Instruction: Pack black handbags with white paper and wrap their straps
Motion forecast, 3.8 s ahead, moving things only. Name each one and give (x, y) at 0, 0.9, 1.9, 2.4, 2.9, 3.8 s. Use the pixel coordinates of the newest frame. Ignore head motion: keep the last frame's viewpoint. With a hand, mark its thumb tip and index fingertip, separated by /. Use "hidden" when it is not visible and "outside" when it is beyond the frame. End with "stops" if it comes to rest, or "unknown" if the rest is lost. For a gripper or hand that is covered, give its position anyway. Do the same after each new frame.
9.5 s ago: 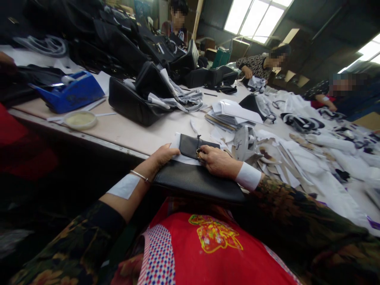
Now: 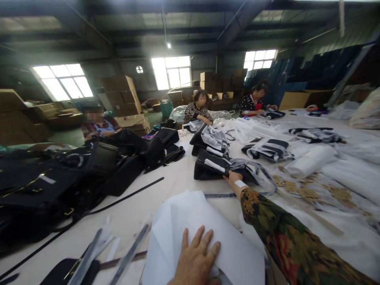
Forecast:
black handbag with gold zipper: (213, 166) (215, 186) (131, 227) hidden hidden hidden
left hand: outside/(221, 243) (216, 240)/(203, 228) (41, 283)/(106, 246) unknown
right hand: (229, 164)/(228, 165) (243, 169)/(246, 166) (173, 171)/(173, 165) outside unknown

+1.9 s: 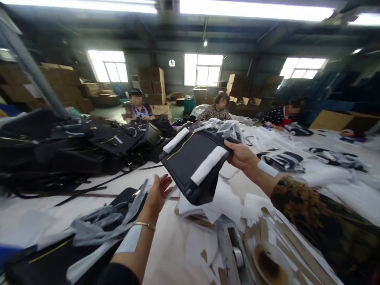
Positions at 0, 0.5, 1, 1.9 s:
black handbag with gold zipper: (196, 162) outside outside outside
right hand: (222, 141)/(222, 139) (165, 235)/(167, 230) outside outside

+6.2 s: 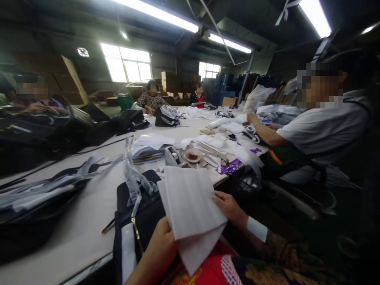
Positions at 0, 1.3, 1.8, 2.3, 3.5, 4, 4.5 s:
black handbag with gold zipper: (141, 218) (141, 218) (141, 218) (141, 218) (164, 244) (157, 232) (157, 232)
white foam paper sheet: (191, 201) hidden hidden (117, 207) (139, 221) (151, 227) (151, 229)
white foam paper sheet: (199, 247) (205, 149) (208, 153) stops
right hand: (212, 197)/(207, 197) (204, 157)/(206, 160) unknown

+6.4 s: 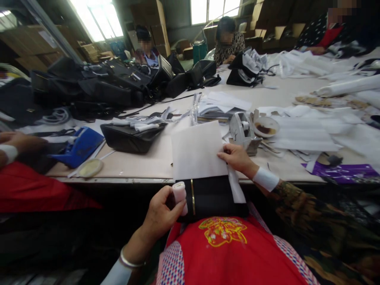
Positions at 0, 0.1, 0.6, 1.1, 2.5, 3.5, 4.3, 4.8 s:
black handbag with gold zipper: (211, 190) (209, 194) (207, 183) stops
white foam paper sheet: (199, 150) (194, 168) (203, 177) (203, 177) (211, 176) (207, 178) stops
left hand: (183, 200)/(177, 199) (183, 199)/(178, 200) (189, 174)/(176, 159) (191, 173)/(179, 161) (181, 193)/(180, 191) (178, 189)/(180, 190) (181, 176)/(181, 172) (181, 167)/(180, 163)
right hand: (218, 155)/(222, 157) (215, 164)/(221, 166) (231, 176)/(235, 160) (240, 193)/(234, 178) (237, 185)/(243, 194) (232, 192)/(244, 199) (229, 209)/(224, 206) (234, 192)/(236, 184)

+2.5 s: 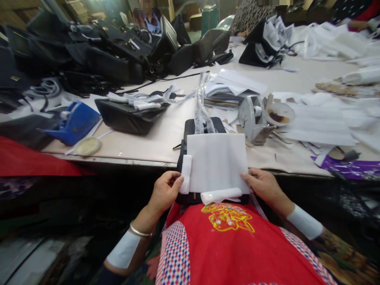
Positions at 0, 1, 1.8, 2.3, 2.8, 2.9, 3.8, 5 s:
black handbag with gold zipper: (211, 166) (211, 166) (211, 166) (211, 167) (208, 166) (209, 166) (205, 156) (210, 158)
white foam paper sheet: (217, 163) (211, 164) (216, 162) (214, 165) (210, 163) (211, 163) (208, 167) (208, 167)
left hand: (183, 178)/(182, 176) (180, 173)/(182, 174) (184, 161)/(183, 157) (184, 152)/(182, 148) (184, 153)/(183, 148) (185, 154)/(184, 149) (200, 94)/(199, 99) (210, 90)/(213, 105)
right hand: (242, 173)/(246, 183) (234, 180)/(246, 187) (231, 196)/(227, 193) (238, 181)/(240, 172) (235, 178)/(233, 173) (234, 175)/(237, 180) (229, 146)/(225, 145) (249, 64)/(239, 52)

